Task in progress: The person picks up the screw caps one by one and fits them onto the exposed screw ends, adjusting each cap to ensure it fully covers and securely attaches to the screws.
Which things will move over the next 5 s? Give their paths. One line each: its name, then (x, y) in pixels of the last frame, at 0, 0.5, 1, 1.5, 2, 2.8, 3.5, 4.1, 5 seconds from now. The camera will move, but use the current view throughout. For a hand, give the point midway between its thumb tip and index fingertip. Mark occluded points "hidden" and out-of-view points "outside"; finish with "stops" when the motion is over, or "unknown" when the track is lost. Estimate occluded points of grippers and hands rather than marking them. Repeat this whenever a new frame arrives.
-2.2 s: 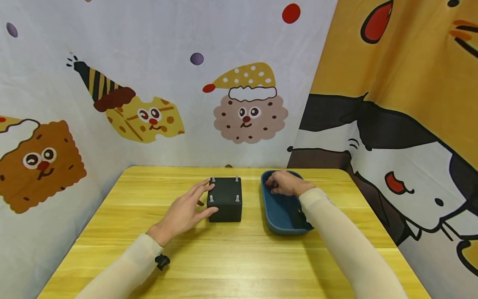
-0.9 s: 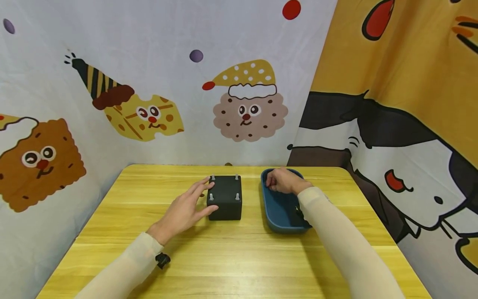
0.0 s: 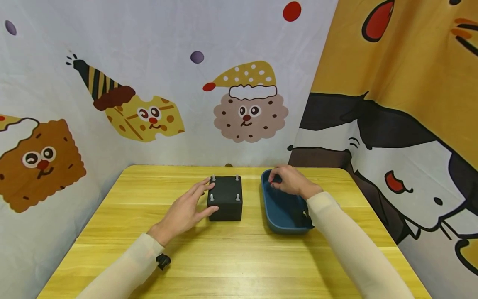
red screw cap: (270, 184) (269, 182) (265, 181) (260, 179) (254, 178) (246, 177) (239, 176) stops
right hand: (272, 185) (271, 183) (266, 181) (261, 181) (255, 180) (245, 179) (239, 177) stops

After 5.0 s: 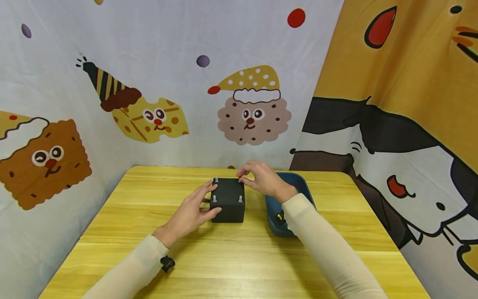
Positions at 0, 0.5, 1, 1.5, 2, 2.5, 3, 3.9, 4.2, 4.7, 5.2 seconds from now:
right hand: (239, 180) (239, 180) (240, 181) (240, 180) (240, 180) (241, 181) (244, 178) (256, 176) (261, 176) (267, 177) (273, 179)

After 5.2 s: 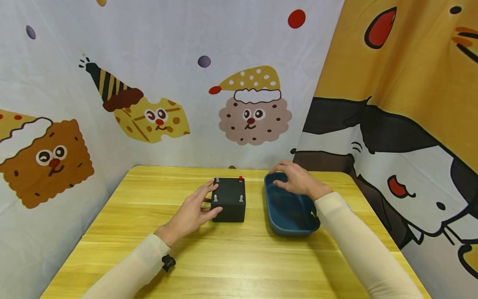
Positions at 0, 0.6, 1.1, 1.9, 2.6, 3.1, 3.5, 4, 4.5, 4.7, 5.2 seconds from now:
right hand: (273, 179) (277, 182) (277, 185) (279, 185) (282, 188) (283, 190) (284, 189) (285, 189) (284, 186) (283, 186) (281, 182)

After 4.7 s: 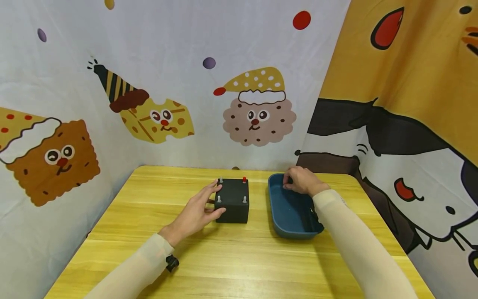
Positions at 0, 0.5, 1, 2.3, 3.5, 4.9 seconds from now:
red screw cap: (284, 186) (283, 183) (281, 181) (270, 185) (263, 188) (253, 190)
right hand: (287, 187) (285, 184) (282, 182) (271, 186) (264, 190) (254, 193)

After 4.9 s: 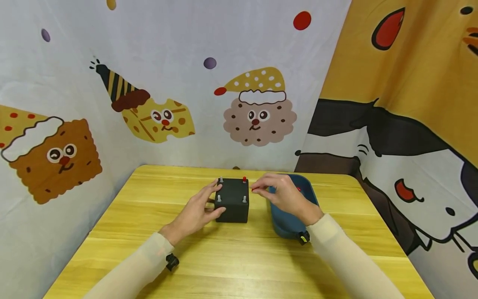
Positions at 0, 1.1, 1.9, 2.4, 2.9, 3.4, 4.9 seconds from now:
red screw cap: (253, 190) (246, 193) (244, 196) stops
right hand: (253, 192) (248, 196) (245, 198) (244, 198) (244, 199) stops

